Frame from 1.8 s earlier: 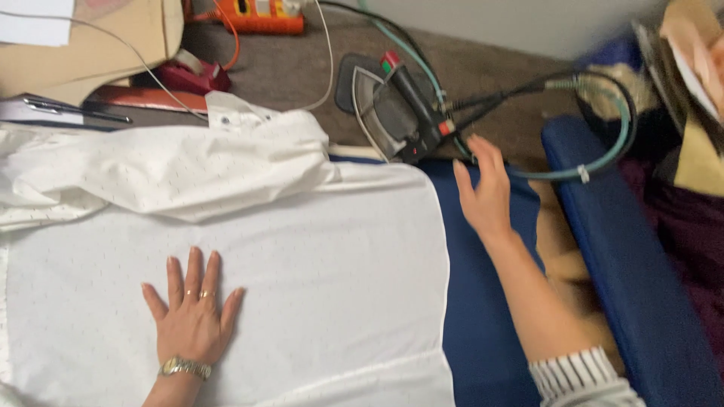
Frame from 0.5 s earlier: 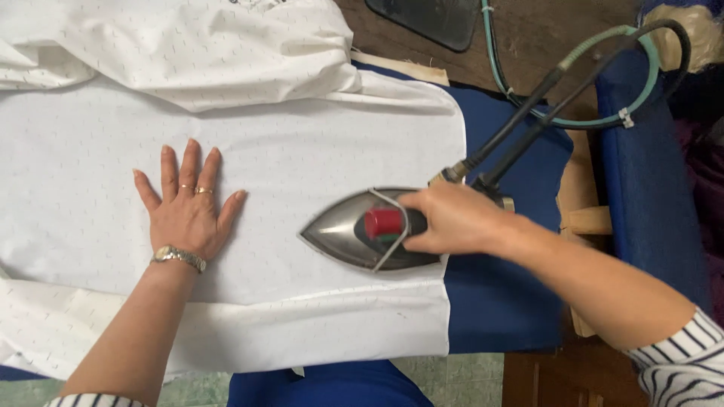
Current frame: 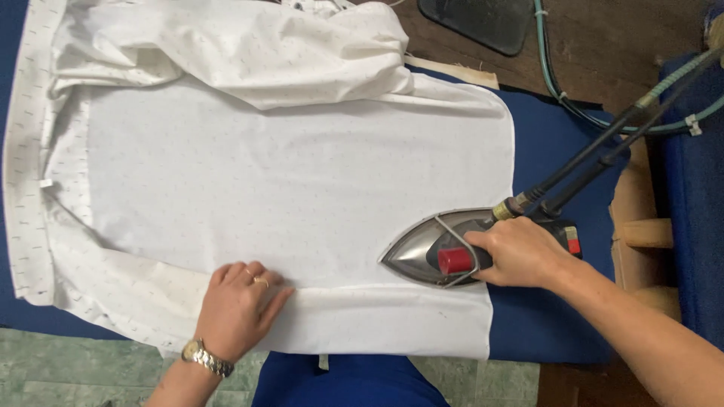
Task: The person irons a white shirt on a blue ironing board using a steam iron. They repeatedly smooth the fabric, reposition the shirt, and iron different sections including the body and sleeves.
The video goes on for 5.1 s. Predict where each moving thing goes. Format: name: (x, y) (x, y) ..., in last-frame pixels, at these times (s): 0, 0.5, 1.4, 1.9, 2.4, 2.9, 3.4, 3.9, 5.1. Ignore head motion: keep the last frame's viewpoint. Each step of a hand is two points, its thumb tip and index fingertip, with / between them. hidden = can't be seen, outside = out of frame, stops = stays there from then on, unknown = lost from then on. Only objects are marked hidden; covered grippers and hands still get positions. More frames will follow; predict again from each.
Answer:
steam iron with red knob: (469, 249) (397, 247) (319, 246) (492, 207) (437, 206) (350, 217) (288, 228) (286, 227) (260, 146)
white shirt: (266, 181) (266, 181) (266, 181) (266, 181) (266, 181) (266, 181) (359, 171) (365, 171) (358, 176)
left hand: (290, 291)/(280, 283) (286, 303)/(282, 298) (140, 252)/(151, 253) unknown
right hand: (477, 268)/(484, 260) (390, 267)/(401, 252) (314, 265)/(316, 248) (492, 214)/(497, 197) (433, 219)/(434, 199) (336, 232)/(348, 222) (269, 242)/(281, 227) (268, 241)/(278, 225) (239, 135)/(260, 134)

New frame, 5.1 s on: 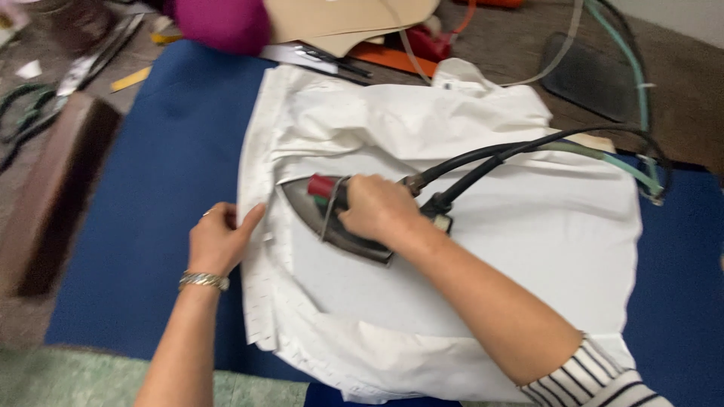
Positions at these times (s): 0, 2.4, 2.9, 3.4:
steam iron with red knob: (353, 215) (657, 248) (649, 235) (610, 236)
white shirt: (436, 237) (377, 224) (377, 224) (364, 222)
right hand: (344, 209)/(358, 207) (591, 254)/(601, 244) (605, 248)/(610, 244) (529, 255)/(540, 257)

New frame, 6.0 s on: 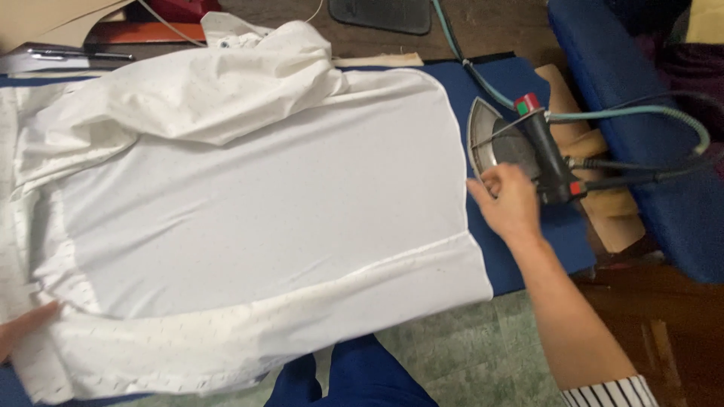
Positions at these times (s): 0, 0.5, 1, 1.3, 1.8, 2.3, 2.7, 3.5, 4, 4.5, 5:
white shirt: hidden (273, 200) (222, 244) (222, 244) (168, 262) (228, 245) (241, 221) (266, 193) (265, 216) (263, 219) (268, 199)
right hand: (475, 179)/(491, 174) (503, 210)/(513, 198) (445, 164)/(447, 171) (359, 107)/(353, 110) (271, 156)/(279, 164) (366, 92)/(375, 93) (391, 94)/(395, 80) (408, 105)/(415, 102) (398, 100)/(405, 96) (400, 99)/(403, 95) (433, 117)/(431, 121)

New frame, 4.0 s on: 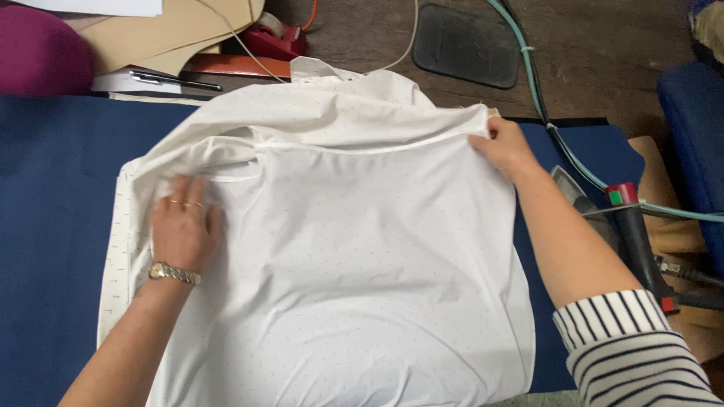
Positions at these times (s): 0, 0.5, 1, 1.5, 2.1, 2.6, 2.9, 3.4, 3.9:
white shirt: (322, 243) (319, 244) (325, 222) (334, 201) (331, 187) (317, 189) (314, 196) (317, 203) (336, 216)
left hand: (213, 208)/(203, 184) (225, 196)/(223, 186) (217, 192)/(208, 180) (229, 197)/(224, 164) (157, 255)/(111, 258) (102, 258)/(102, 260) (120, 280)/(97, 296) (144, 265)/(97, 240) (257, 185)/(248, 162)
right hand: (471, 140)/(479, 136) (475, 140)/(478, 136) (510, 166)/(507, 170) (559, 273)/(555, 283) (547, 233)/(552, 240) (572, 230)/(577, 239) (539, 257)/(546, 264) (534, 186)/(532, 185) (491, 131)/(506, 119)

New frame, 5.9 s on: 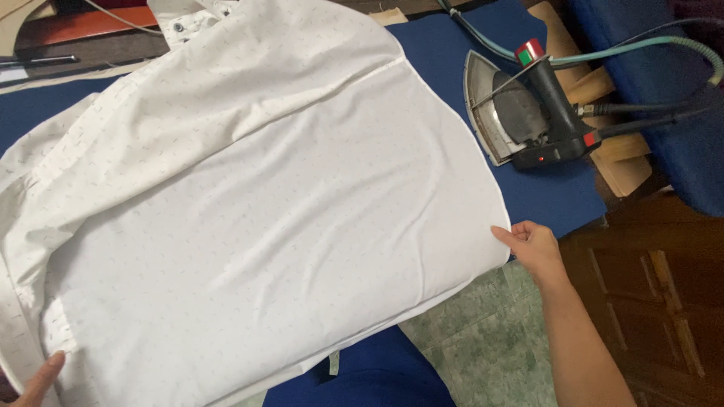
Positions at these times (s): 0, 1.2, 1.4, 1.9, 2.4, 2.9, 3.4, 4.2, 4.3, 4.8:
steam iron with red knob: (523, 111) (523, 111) (523, 111) (523, 111) (523, 111) (523, 111) (523, 111) (522, 174) (524, 178) (366, 331)
white shirt: (249, 203) (221, 215) (255, 237) (255, 237) (255, 237) (255, 237) (229, 216) (221, 268) stops
left hand: (60, 354)/(33, 372) (56, 361)/(23, 378) (133, 298)/(69, 276) (159, 260)/(115, 232) (233, 216)/(212, 189) (259, 225)/(237, 188) (247, 203)/(221, 170) (237, 253)/(212, 217) (225, 278)/(194, 245) (181, 305)/(142, 274)
right hand: (494, 230)/(509, 240) (478, 187)/(490, 191) (388, 201)/(393, 170) (403, 172)/(405, 141) (300, 223)/(281, 192) (331, 195)/(317, 162) (369, 96)/(374, 89) (503, 126)/(511, 143) (498, 128)/(520, 140) (376, 274)/(383, 249)

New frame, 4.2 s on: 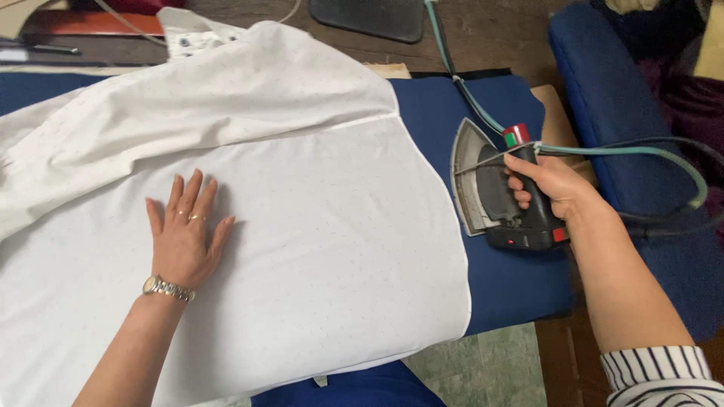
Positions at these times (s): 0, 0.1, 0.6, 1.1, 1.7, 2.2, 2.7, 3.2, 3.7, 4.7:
steam iron with red knob: (507, 190) (506, 194) (321, 285) (379, 252) (427, 145) (433, 135) (295, 173) (349, 111) (273, 127) (337, 133)
left hand: (229, 221)/(214, 181) (212, 242)/(191, 204) (164, 258)/(135, 220) (162, 256)/(135, 222) (163, 257)/(135, 221) (190, 235)/(171, 205) (219, 195)/(205, 168) (220, 202)/(211, 172) (205, 194)/(202, 175) (127, 203)/(134, 177)
right hand: (503, 157)/(509, 174) (498, 158)/(516, 172) (355, 262)/(367, 243) (382, 275)/(418, 255) (413, 152)/(440, 162) (438, 137)/(467, 145) (310, 219)/(341, 196) (389, 145)/(410, 137) (329, 167)/(368, 163) (346, 152)/(374, 153)

